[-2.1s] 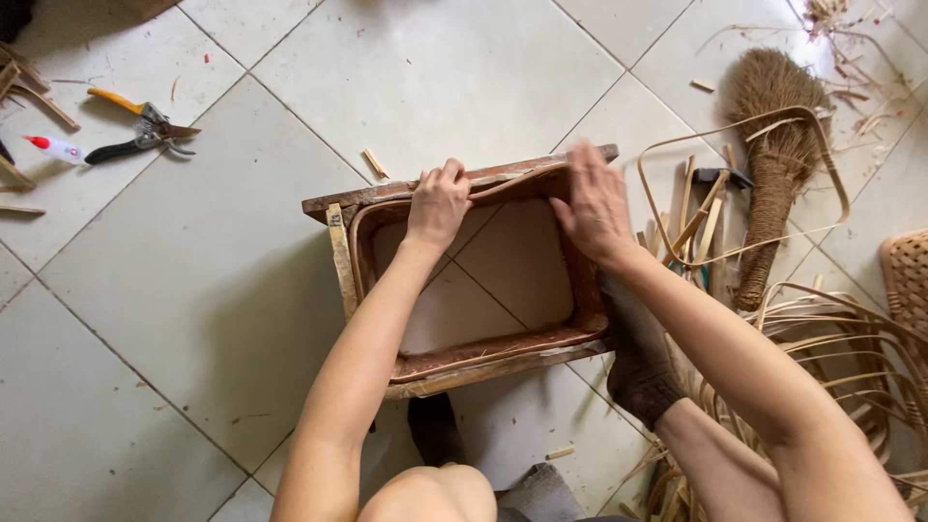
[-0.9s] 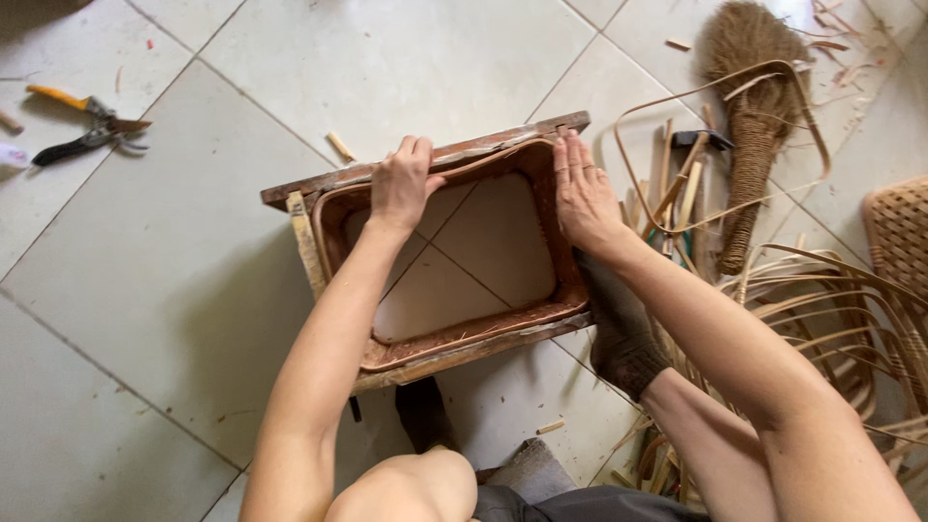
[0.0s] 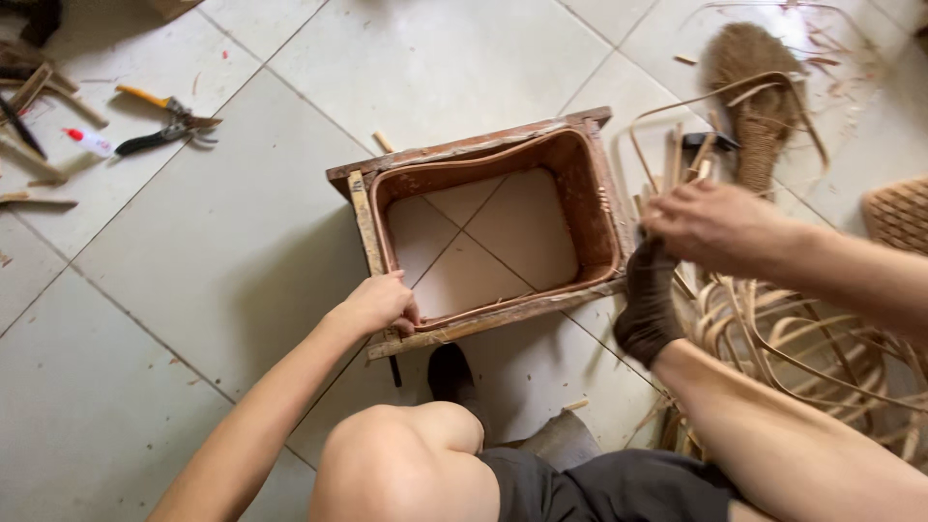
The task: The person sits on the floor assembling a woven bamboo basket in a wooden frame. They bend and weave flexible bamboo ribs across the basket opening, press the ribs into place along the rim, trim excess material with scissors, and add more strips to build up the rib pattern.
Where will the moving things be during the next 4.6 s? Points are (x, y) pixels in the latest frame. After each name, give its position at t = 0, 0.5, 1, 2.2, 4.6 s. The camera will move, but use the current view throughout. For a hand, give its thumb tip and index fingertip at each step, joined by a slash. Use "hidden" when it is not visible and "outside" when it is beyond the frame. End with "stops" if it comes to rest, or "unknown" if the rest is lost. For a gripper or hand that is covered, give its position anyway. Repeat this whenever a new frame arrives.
left hand: (408, 331)/(411, 321) (424, 331)/(414, 306) (484, 184)/(479, 171) (365, 207)/(359, 198) (108, 393)/(96, 396)
right hand: (681, 243)/(644, 211) (607, 298)/(600, 284) (585, 173)/(582, 116) (465, 191)/(462, 173) (546, 251)/(531, 214)

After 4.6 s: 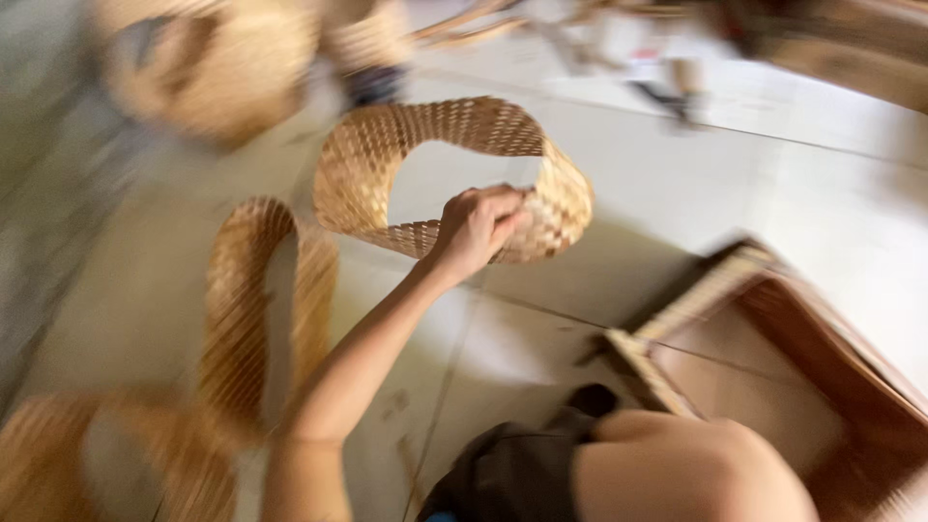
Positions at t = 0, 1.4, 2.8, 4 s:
woven bamboo band: (450, 174) (788, 446) (797, 385) (744, 442)
left hand: (519, 219)/(514, 213) (782, 401)/(814, 392) (667, 189)/(680, 183) (713, 361)/(671, 325)
right hand: outside/(791, 489) (828, 396)/(828, 406) (843, 415)/(827, 392) (743, 433)/(746, 429)

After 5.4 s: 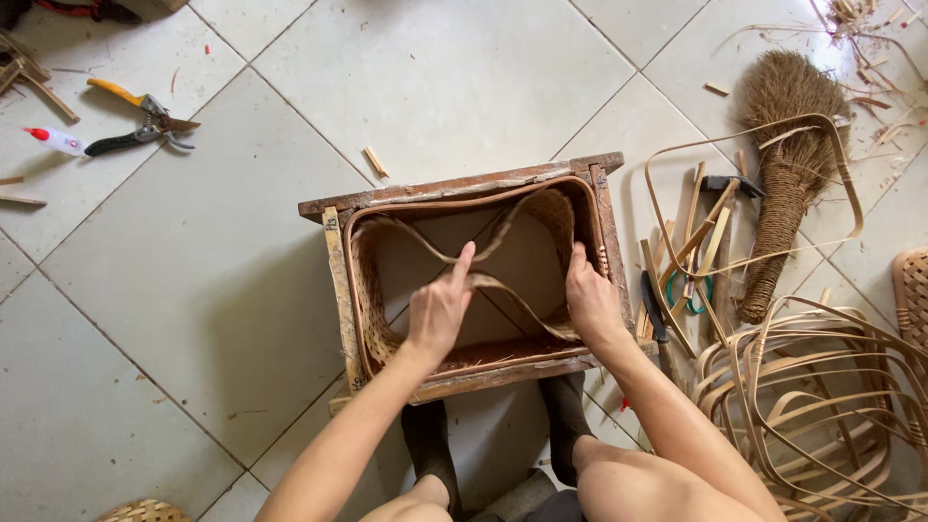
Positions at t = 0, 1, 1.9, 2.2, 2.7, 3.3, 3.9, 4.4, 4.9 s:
woven bamboo band: (467, 280) (484, 287) (472, 286) (469, 287) (462, 292) (517, 293) (468, 302) (479, 289) (481, 295)
left hand: (471, 288)/(468, 257) (429, 252)/(425, 217) (421, 389)/(385, 361) (477, 369)/(477, 315) (494, 348)/(503, 331) (442, 233)/(446, 217) (486, 253)/(475, 195) (490, 247)/(472, 174) (402, 365)/(377, 354)
right hand: (582, 282)/(584, 245) (569, 209)/(579, 171) (543, 281)/(531, 257) (566, 310)/(562, 281) (602, 384)/(596, 352) (565, 210)/(568, 159) (557, 230)/(545, 187) (404, 441)/(377, 366) (453, 359)/(438, 361)

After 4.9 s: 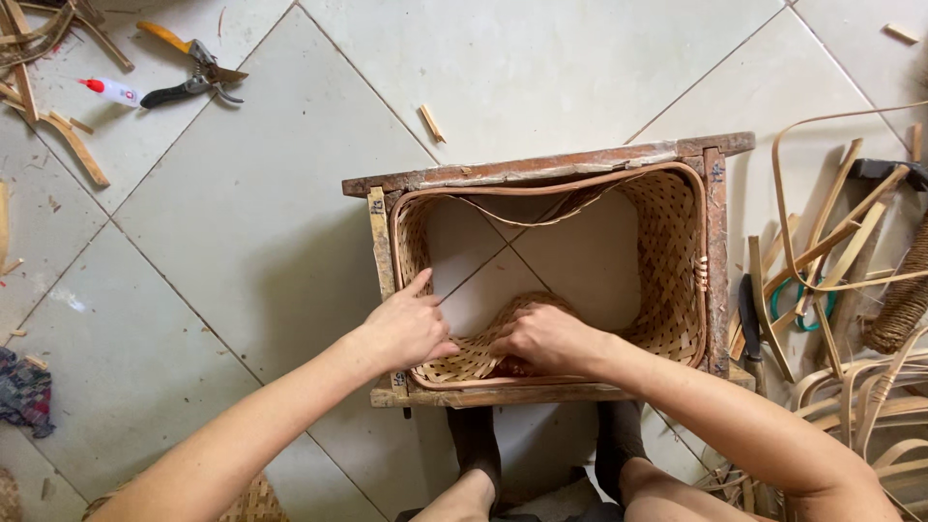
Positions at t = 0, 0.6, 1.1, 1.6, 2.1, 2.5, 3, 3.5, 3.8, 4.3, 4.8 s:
left hand: (454, 350)/(428, 333) (456, 335)/(432, 327) (554, 224)/(546, 138) (541, 213)/(542, 149) (579, 407)/(566, 323) (541, 242)/(541, 212) (540, 216)/(532, 220) (575, 410)/(562, 325) (442, 232)/(414, 171) (407, 211)/(401, 159) (571, 409)/(567, 340)
right hand: (510, 348)/(494, 348) (509, 350)/(488, 347) (535, 233)/(536, 229) (521, 225)/(520, 229) (572, 308)/(572, 291) (673, 198)/(698, 132) (687, 186)/(682, 125) (531, 309)/(522, 301) (525, 276)/(520, 246) (541, 230)/(535, 219) (537, 328)/(518, 323)

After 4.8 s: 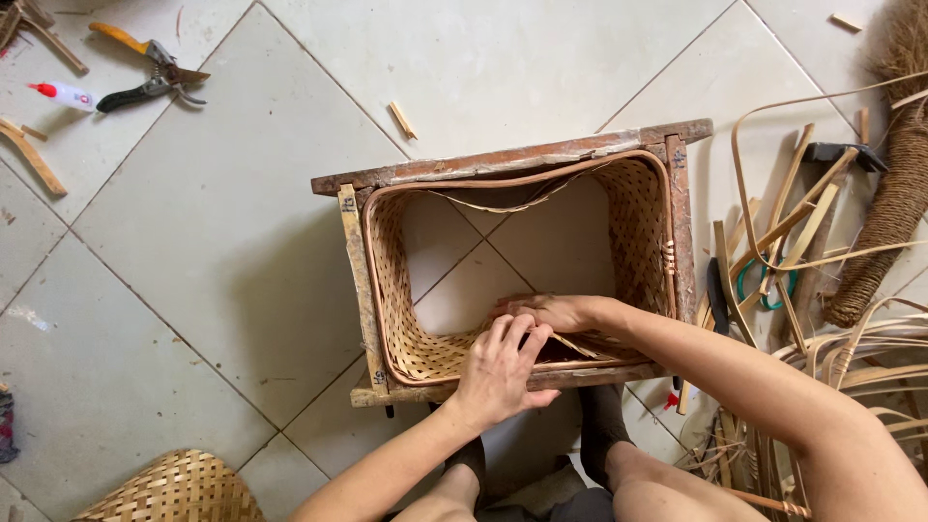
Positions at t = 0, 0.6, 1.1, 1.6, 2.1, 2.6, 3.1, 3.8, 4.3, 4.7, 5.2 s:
rectangular bamboo hoop: (841, 171) (841, 171) (841, 171) (841, 171) (841, 171) (907, 170) (639, 158) (532, 269) (524, 261) (518, 263) (514, 264)
left hand: (551, 393)/(543, 326) (524, 398)/(535, 354) (538, 406)/(534, 356) (518, 207)/(506, 147) (527, 194)/(498, 161) (537, 224)/(526, 158) (579, 298)/(602, 254) (559, 344)/(563, 334) (537, 336)/(544, 323) (522, 284)/(537, 267) (486, 221)/(493, 203)
right hand: (516, 318)/(497, 314) (508, 317)/(504, 318) (512, 345)/(517, 342) (490, 220)/(489, 213) (506, 247)/(496, 233) (773, 187)/(786, 177) outside/(871, 264) (576, 180)/(587, 174) (620, 178)/(651, 171) (654, 186)/(637, 172) (643, 253)/(646, 236)

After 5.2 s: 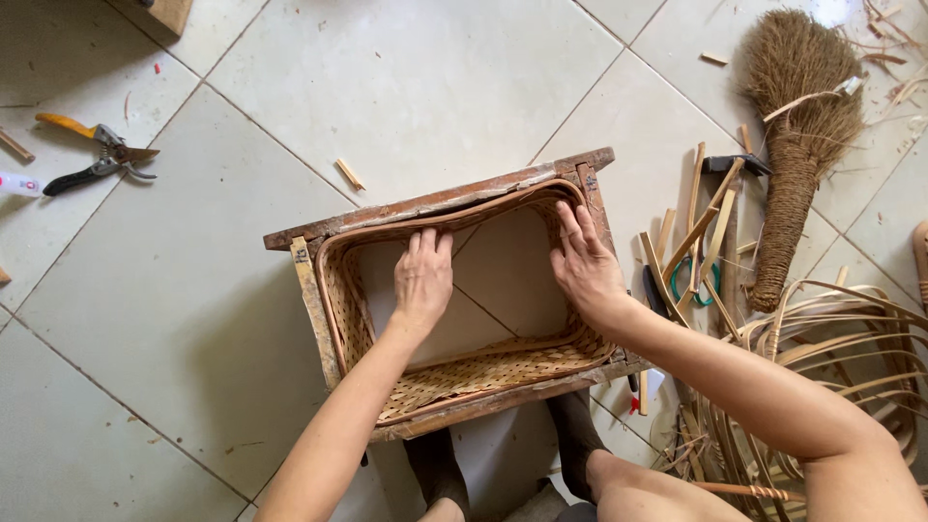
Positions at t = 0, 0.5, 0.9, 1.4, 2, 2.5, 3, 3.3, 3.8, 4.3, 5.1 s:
left hand: (437, 255)/(442, 238) (431, 244)/(435, 257) (434, 290)/(440, 282) (405, 363)/(397, 359) (406, 361)/(400, 367) (443, 402)/(452, 387) (445, 406)/(448, 391) (451, 335)/(449, 320) (437, 222)/(436, 214) (429, 210)/(434, 190) (462, 411)/(463, 394)
right hand: (580, 266)/(579, 250) (567, 285)/(548, 257) (495, 354)/(497, 354) (480, 332)/(473, 325) (497, 366)/(483, 358) (483, 358)/(471, 348) (497, 399)/(477, 373) (491, 366)/(469, 336) (470, 215)/(463, 206) (462, 207)/(455, 185) (496, 407)/(489, 393)

